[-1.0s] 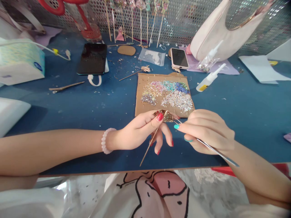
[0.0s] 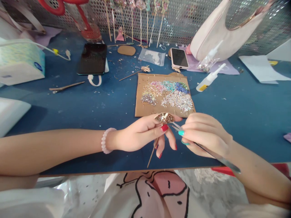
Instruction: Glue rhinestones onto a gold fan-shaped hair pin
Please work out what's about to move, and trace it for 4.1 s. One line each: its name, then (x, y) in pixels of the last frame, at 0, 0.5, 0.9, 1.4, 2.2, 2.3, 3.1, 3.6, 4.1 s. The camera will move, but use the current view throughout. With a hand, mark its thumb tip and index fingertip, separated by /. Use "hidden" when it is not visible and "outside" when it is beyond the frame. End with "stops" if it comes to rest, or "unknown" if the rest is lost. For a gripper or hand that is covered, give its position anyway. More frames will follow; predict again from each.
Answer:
gold fan-shaped hair pin: (164, 119) (165, 120) (165, 120) (165, 121) (170, 143) (168, 142) (168, 142) (169, 145) (169, 145)
metal tweezers: (206, 149) (205, 150) (204, 152) hidden (210, 96) (215, 102) (215, 105) stops
white glue bottle with yellow label: (207, 81) (207, 81) (207, 81) (207, 81) (207, 81) (207, 81) (218, 77) hidden hidden
thin white loop: hidden hidden hidden hidden hidden hidden hidden (191, 105) (179, 129)
left hand: (171, 128)/(187, 124) (173, 130)/(185, 125) (171, 130)/(185, 122) (173, 131)/(180, 126) (166, 144)/(150, 145) (164, 143)/(149, 142) (162, 140)/(154, 138) (169, 122)/(161, 118) (169, 131)/(156, 128)
right hand: (184, 139)/(180, 140) (186, 140)/(183, 142) (185, 143)/(181, 145) (192, 118)/(193, 118) (198, 99)/(202, 105) (198, 98)/(204, 104) (204, 79)/(204, 75) (179, 110)/(179, 106) (169, 127)/(170, 125)

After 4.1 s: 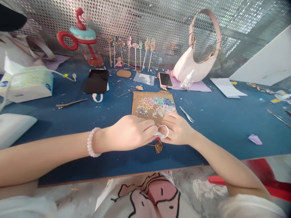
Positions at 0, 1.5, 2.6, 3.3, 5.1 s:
thin white loop: (163, 131) (153, 134) (125, 108) stops
left hand: (157, 134)/(148, 134) (147, 128)/(149, 128) (125, 110)/(115, 112) (153, 133)/(151, 132) (150, 133)/(144, 133)
right hand: (158, 134)/(160, 132) (161, 136)/(159, 135) (160, 135)/(157, 131) (158, 138)/(156, 136) (157, 139)/(155, 136)

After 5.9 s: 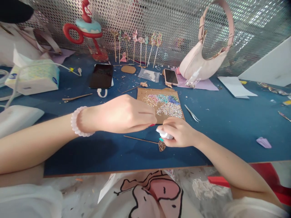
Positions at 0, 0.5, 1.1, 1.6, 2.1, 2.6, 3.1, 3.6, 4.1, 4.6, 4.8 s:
left hand: (150, 120)/(154, 127) (144, 127)/(136, 125) (155, 129)/(151, 131) (152, 126)/(147, 132) (154, 131)/(148, 134) (147, 125)/(148, 128) (156, 126)/(152, 125) (147, 123)/(151, 128) (152, 123)/(152, 125) (156, 121)/(157, 121) (159, 125)/(166, 122)

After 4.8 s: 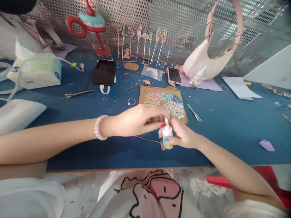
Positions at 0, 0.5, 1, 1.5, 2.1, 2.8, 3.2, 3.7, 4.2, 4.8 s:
metal tweezers: (195, 113) (195, 113) (195, 113) (195, 113) (195, 114) (190, 108) (171, 120) (167, 120) (163, 122) (161, 122)
white glue bottle with yellow label: (167, 136) (165, 130) (169, 128) (167, 126) (159, 126) (155, 115) (153, 114) (151, 112) (149, 111) (149, 110)
left hand: (163, 124)/(169, 122) (163, 122)/(164, 121) (155, 126)/(155, 127) (160, 122)/(169, 115) (165, 123)/(168, 126) (160, 106)/(163, 109) (159, 104)/(162, 107) (157, 101)/(162, 105) (157, 100)/(163, 102) (157, 99)/(164, 101)
right hand: (163, 140)/(160, 125) (168, 138)/(163, 118) (171, 129)/(165, 116) (170, 127)/(168, 117) (187, 110)/(193, 112) (190, 108)/(190, 111) (170, 125)/(170, 121) (160, 124)/(158, 122) (157, 125)/(154, 123) (156, 126)/(153, 124)

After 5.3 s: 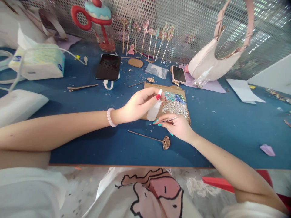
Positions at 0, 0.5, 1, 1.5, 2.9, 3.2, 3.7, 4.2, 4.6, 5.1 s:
metal tweezers: (165, 121) (163, 120) (163, 122) (168, 119) (197, 115) (193, 118) (197, 119) (197, 124) (198, 120) (198, 119)
white glue bottle with yellow label: (154, 108) (153, 106) (152, 106) (152, 107) (157, 130) (158, 130) stops
left hand: (164, 97)/(170, 100) (163, 93)/(164, 99) (162, 93)/(164, 99) (162, 94)/(164, 99) (169, 119)/(169, 122) (168, 120)/(170, 124) (169, 123)/(172, 125) (170, 124)/(172, 126) (170, 124)/(170, 128) (169, 123)/(172, 126)
right hand: (159, 123)/(156, 122) (156, 124)/(154, 122) (156, 125)/(155, 124) (163, 121)/(161, 120) (184, 117)/(184, 114) (182, 120)/(183, 116) (186, 120)/(185, 117) (182, 124)/(182, 121) (186, 121)/(186, 119) (188, 121)/(186, 118)

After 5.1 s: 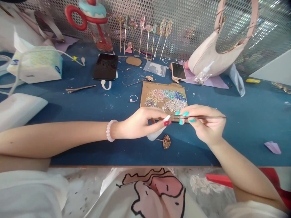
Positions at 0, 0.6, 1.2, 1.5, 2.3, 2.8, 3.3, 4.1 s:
metal tweezers: (198, 117) (196, 115) (195, 112) (193, 112) (195, 112) (195, 122) (200, 119) (199, 117)
right hand: (187, 119)/(185, 116) (187, 119)/(184, 115) (186, 114)/(184, 113) (186, 113)/(184, 112) (190, 115)/(188, 112) (183, 124)/(181, 121) (188, 122)/(187, 118) (186, 119)/(184, 116)

